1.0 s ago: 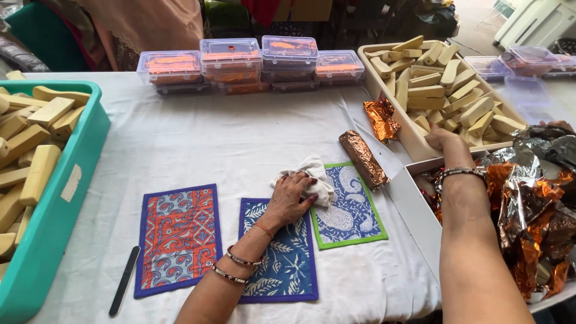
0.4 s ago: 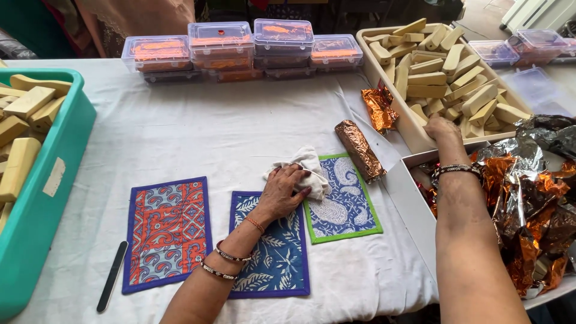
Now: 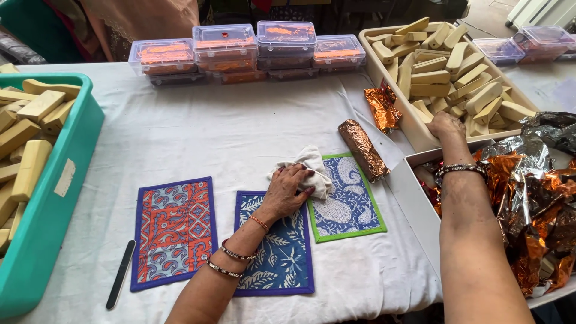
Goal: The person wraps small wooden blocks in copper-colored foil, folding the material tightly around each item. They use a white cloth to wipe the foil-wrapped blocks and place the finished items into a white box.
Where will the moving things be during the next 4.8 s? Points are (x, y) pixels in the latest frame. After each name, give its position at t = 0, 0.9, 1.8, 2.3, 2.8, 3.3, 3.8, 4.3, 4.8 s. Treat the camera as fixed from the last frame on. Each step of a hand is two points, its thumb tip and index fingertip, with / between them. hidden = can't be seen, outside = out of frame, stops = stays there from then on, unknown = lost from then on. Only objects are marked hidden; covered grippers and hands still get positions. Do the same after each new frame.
pale wooden block: (423, 112) (427, 100) (425, 112) (420, 110) (430, 128) stops
left hand: (313, 190)/(311, 172) (315, 189)/(312, 172) (314, 187)/(312, 167) (318, 196)/(312, 174) (315, 190)/(310, 174) (271, 162)/(259, 143) (290, 165)/(280, 147) (297, 219)/(292, 197) outside
right hand: (419, 125)/(437, 120) (420, 108)/(452, 106) (423, 123)/(440, 111) (397, 118)/(413, 109) (392, 117)/(414, 96) (282, 192)/(279, 170) (288, 184)/(283, 170) (293, 179)/(287, 163) (292, 183)/(287, 167)

